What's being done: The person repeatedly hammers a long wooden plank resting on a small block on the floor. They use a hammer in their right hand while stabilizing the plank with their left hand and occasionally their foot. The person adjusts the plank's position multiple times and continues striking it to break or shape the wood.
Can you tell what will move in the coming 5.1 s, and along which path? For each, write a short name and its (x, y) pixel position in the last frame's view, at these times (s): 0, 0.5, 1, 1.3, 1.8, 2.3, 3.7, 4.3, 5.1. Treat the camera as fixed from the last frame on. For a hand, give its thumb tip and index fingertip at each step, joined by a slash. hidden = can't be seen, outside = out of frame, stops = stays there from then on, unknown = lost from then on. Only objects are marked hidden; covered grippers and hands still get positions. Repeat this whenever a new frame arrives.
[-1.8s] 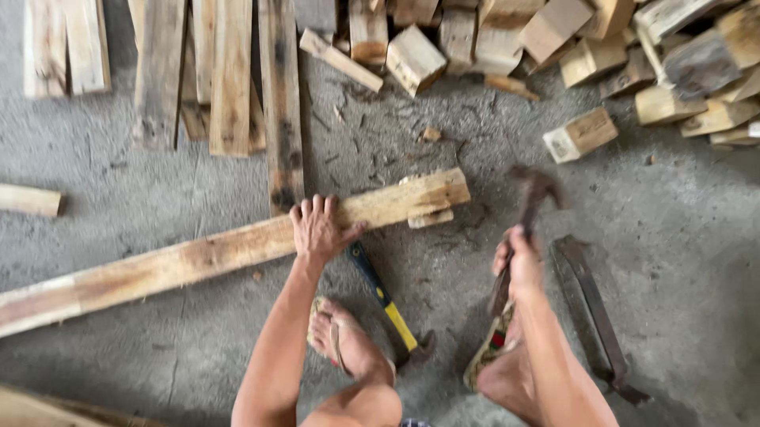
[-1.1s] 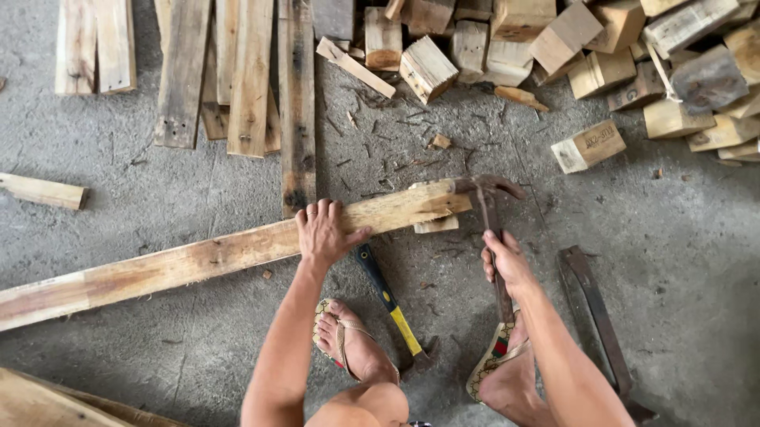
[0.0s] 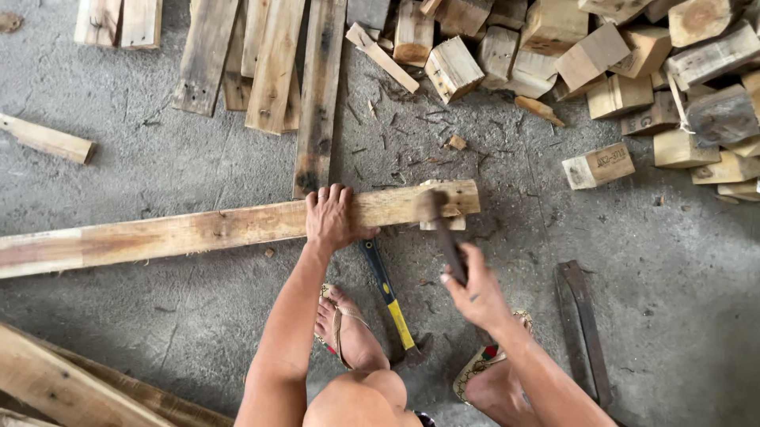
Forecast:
long wooden plank: (223, 229) (237, 230) (244, 229) (251, 232) (250, 231) (257, 233) (251, 233) (255, 233) (268, 235)
rusty claw hammer: (449, 241) (428, 240) (441, 245) (552, 236) (476, 243) (523, 246) (463, 237) (597, 231) (578, 233)
left hand: (379, 235)/(346, 189) (383, 237)/(358, 194) (396, 237)/(365, 194) (401, 239)/(376, 193) (401, 240)/(373, 196) (399, 240)/(371, 196) (397, 238)/(374, 194) (401, 239)/(371, 193) (415, 243)/(388, 201)
right hand: (443, 275)/(453, 249) (436, 270)/(436, 236) (461, 272)/(459, 241) (542, 247)/(550, 225) (477, 245)/(472, 245) (539, 233)/(529, 248) (469, 265)/(473, 236) (575, 240)/(599, 218) (557, 243)/(580, 216)

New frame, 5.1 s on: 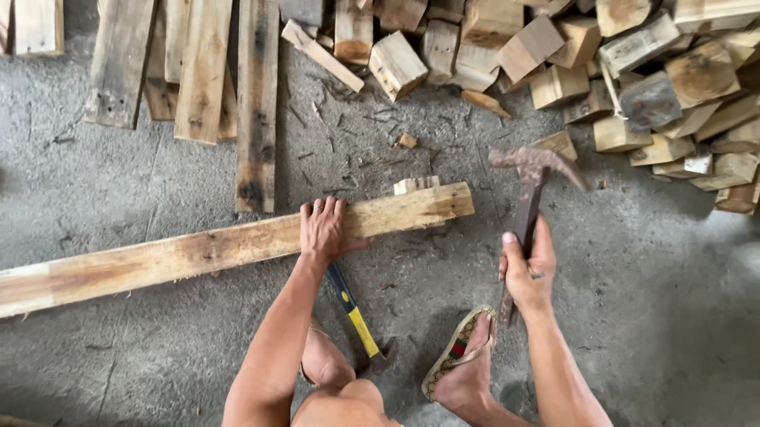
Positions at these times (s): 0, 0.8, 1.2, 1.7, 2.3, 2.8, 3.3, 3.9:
rusty claw hammer: (526, 223) (558, 196) (539, 196) (534, 194) (538, 223) (456, 242) (505, 239) (586, 261)
right hand: (507, 234)/(527, 206) (535, 217)/(567, 187) (524, 210)/(543, 177) (526, 208)/(538, 176) (520, 224)/(518, 225) (449, 266)/(457, 241) (499, 257)/(513, 229) (589, 257)/(578, 251)

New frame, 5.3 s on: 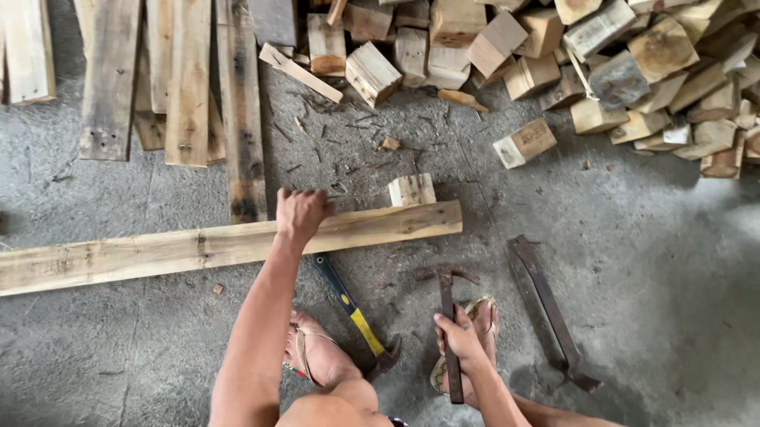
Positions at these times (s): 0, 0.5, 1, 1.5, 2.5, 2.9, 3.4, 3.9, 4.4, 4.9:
long wooden plank: (204, 248) (205, 251) (237, 237) (204, 254) (347, 201) (352, 210) (387, 201) stops
rusty claw hammer: (449, 320) (448, 328) (444, 304) (430, 271) (443, 317) (437, 324) (440, 322) (435, 314) (425, 310) (423, 307)
hammer with yellow and black handle: (355, 313) (355, 313) (355, 313) (355, 313) (355, 313) (355, 313) (355, 313) (363, 311) (348, 165) (374, 179)
left hand: (338, 203)/(323, 204) (229, 255)/(202, 259) (150, 257)/(175, 237) (122, 275)/(150, 239) (284, 244)/(255, 188) (302, 248)/(286, 202) (359, 293)/(340, 266) (374, 304)/(353, 288) (364, 160)/(356, 160) (388, 176)/(377, 171)
right hand: (436, 317)/(439, 313) (437, 321)/(437, 320) (430, 304)/(433, 309) (408, 295)/(432, 296) (428, 314)/(430, 315) (423, 311)/(427, 309) (425, 310)/(428, 310) (422, 295)/(420, 301) (423, 278)/(410, 287) (418, 277)/(409, 288)

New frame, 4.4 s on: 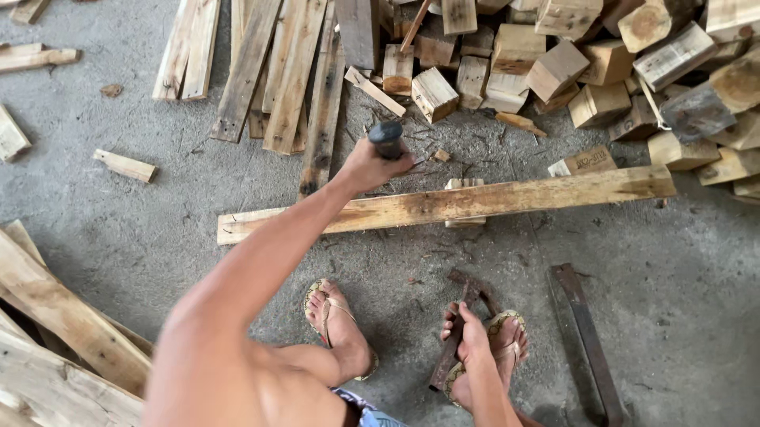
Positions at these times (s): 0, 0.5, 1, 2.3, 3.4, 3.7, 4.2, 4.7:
rusty claw hammer: (458, 323) (456, 319) (470, 282) (489, 256) (488, 274) (494, 214) (489, 280) (483, 244)
hammer with yellow and black handle: (387, 154) (414, 175) (427, 166) (431, 151) (420, 134) (412, 141) (412, 147) (412, 136)
left hand: (414, 164)/(408, 164) (437, 184)/(429, 180) (460, 178)/(452, 183) (460, 167)/(455, 173) (450, 153)/(441, 164) (445, 154)/(441, 167) (445, 164)/(440, 174) (447, 152)/(443, 165)
right hand: (462, 291)/(447, 296) (457, 288)/(445, 297) (455, 277)/(463, 269) (490, 263)/(470, 251) (480, 288)/(470, 264) (477, 230)/(470, 215) (484, 293)/(471, 270) (478, 252)/(470, 235)

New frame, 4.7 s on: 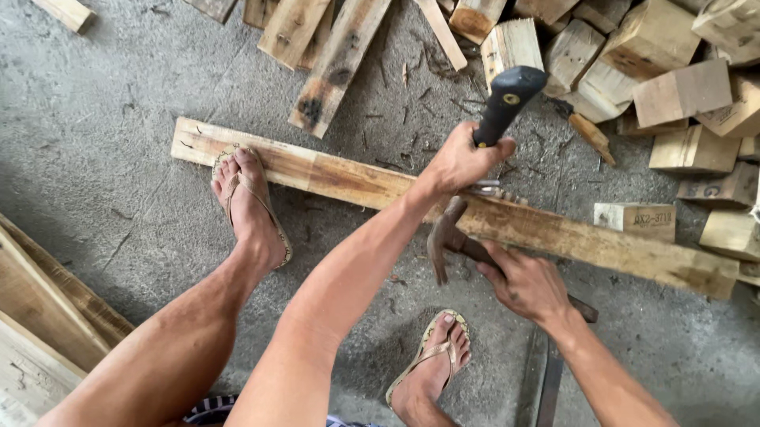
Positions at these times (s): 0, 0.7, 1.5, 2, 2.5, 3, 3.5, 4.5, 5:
rusty claw hammer: (493, 261) (495, 246) (505, 236) (504, 235) (512, 242) (476, 276) (469, 283) (467, 295) (485, 307)
hammer with yellow and black handle: (490, 130) (312, 162) (348, 166) (354, 168) (350, 165) (408, 116) (493, 144) (503, 144) (372, 109)
left hand: (508, 146)/(494, 160) (353, 127)/(358, 151) (409, 127)/(400, 156) (420, 129)/(411, 154) (412, 130)/(400, 158) (453, 105)/(446, 123) (516, 155)/(493, 173) (516, 156)/(499, 169) (415, 102)/(412, 125)
right hand: (485, 268)/(483, 244) (485, 247)/(492, 237) (493, 235)/(502, 229) (495, 240)/(504, 228) (493, 247)/(503, 241) (467, 284)/(478, 279) (466, 305)/(473, 280) (471, 290)/(460, 265) (470, 305)/(473, 291)

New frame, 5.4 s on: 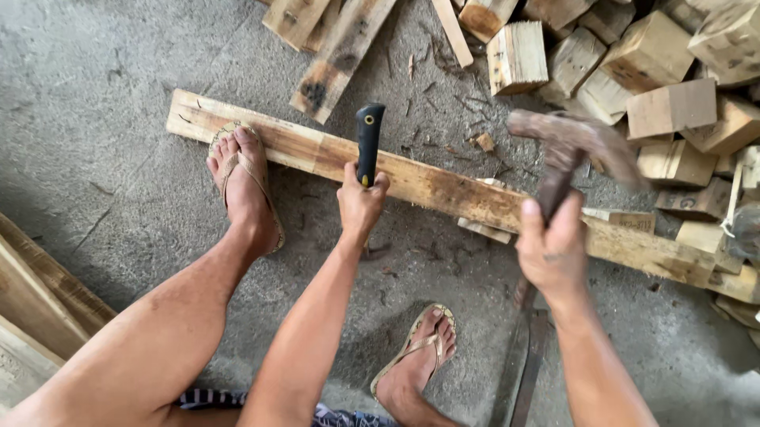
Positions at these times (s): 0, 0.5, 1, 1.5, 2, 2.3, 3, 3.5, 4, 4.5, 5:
long wooden plank: (439, 191) (439, 191) (439, 191) (439, 191) (464, 175) (458, 193) (472, 209) (468, 208) (465, 208) stops
rusty claw hammer: (550, 196) (508, 207) (513, 206) (524, 218) (515, 281) (523, 304) (500, 250) (525, 268) (522, 263) (548, 254) (552, 264)
hammer with yellow and black handle: (367, 172) (358, 179) (345, 177) (341, 180) (381, 223) stops
left hand: (382, 172)/(364, 165) (383, 174)/(361, 177) (381, 172)/(361, 179) (383, 170)/(349, 178) (398, 196)/(405, 149) (406, 193)/(431, 159) (415, 215)/(433, 178) (418, 213)/(436, 180) (425, 209)/(440, 177) (427, 203)/(442, 175) (425, 205)/(444, 172)
right hand: (520, 210)/(530, 209) (499, 209)/(513, 206) (497, 216)/(511, 214) (502, 230)/(517, 226) (501, 280)/(506, 275) (511, 301)/(516, 296) (485, 259)/(507, 241) (506, 262)/(524, 242) (500, 265)/(522, 250) (519, 256)/(536, 253) (516, 263)/(536, 261)

